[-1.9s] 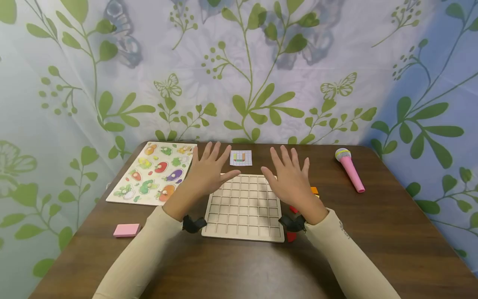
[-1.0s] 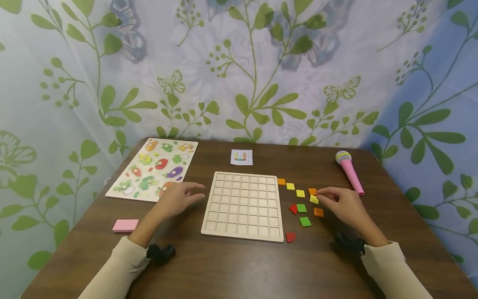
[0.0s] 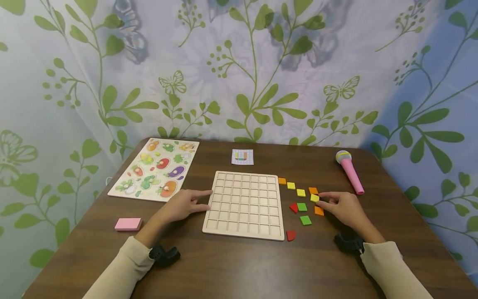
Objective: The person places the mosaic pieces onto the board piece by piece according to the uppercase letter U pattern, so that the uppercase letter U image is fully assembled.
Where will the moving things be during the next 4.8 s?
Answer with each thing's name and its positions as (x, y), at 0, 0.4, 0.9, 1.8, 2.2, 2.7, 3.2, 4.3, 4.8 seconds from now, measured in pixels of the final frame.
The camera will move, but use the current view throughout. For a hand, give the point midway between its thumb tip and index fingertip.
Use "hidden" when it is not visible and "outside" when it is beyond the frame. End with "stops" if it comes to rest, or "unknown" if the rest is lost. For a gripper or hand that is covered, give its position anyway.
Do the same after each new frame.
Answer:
yellow square mosaic tile: (314, 198) (315, 198) (314, 197) (312, 194) (300, 194) (282, 189) (266, 184) (244, 178) (237, 180)
right hand: (322, 201) (322, 201) (322, 199) (318, 197) (306, 196) (288, 192) (272, 186) (249, 180) (242, 181)

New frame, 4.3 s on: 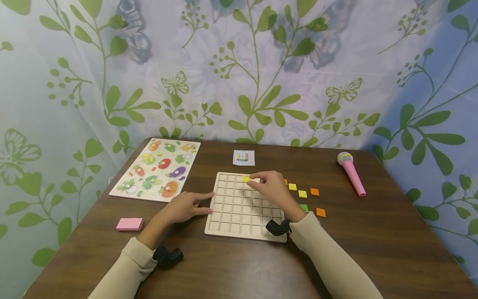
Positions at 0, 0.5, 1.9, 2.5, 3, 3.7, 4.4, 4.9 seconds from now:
yellow square mosaic tile: (246, 179) (240, 180) (230, 183) stops
right hand: (251, 181) (244, 182) (234, 184) (234, 184) (237, 181) (272, 175) (318, 197) (317, 198)

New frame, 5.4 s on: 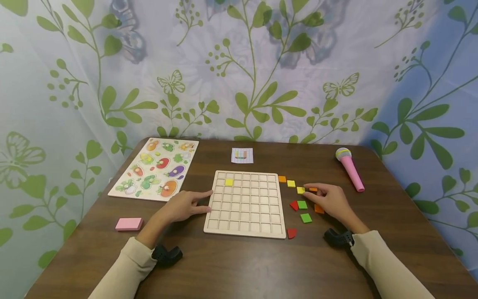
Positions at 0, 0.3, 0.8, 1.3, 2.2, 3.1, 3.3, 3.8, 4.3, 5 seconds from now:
yellow square mosaic tile: (301, 190) (301, 190) (301, 191) (301, 192) (300, 189) (285, 187) (278, 186) (259, 189) (249, 187) (237, 188)
right hand: (308, 191) (307, 193) (308, 193) (308, 194) (307, 192) (291, 190) (283, 190) (264, 191) (253, 189) (241, 189)

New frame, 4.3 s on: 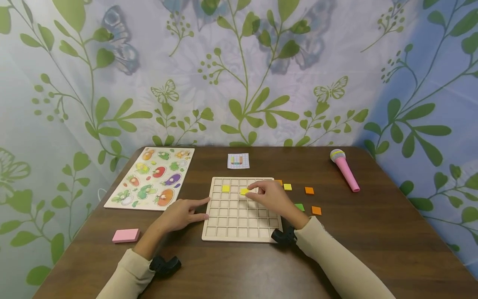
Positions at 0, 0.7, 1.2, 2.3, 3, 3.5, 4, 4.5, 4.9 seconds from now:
yellow square mosaic tile: (245, 192) (234, 193) (226, 195) stops
right hand: (249, 193) (238, 194) (231, 195) (229, 196) (230, 196) (246, 185) (286, 185) (296, 187) (293, 188)

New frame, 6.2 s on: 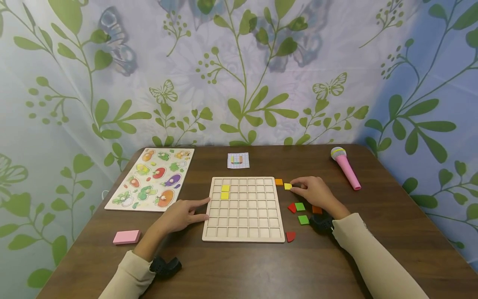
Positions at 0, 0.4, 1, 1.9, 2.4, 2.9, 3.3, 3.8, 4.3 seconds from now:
yellow square mosaic tile: (288, 186) (288, 186) (286, 185) (268, 188) (261, 193) (251, 196) (244, 198) (231, 204) (224, 205)
right hand: (294, 188) (294, 188) (292, 187) (274, 189) (267, 195) (256, 198) (250, 200) (236, 206) (230, 205)

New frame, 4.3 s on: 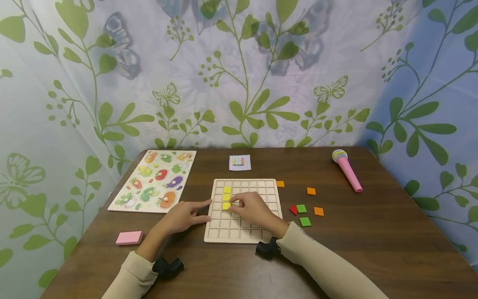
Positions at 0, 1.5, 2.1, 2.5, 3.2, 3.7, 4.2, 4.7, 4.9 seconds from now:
right hand: (231, 207) (230, 207) (232, 205) (242, 212) (273, 215) (300, 215) (294, 233) (292, 242) (293, 238)

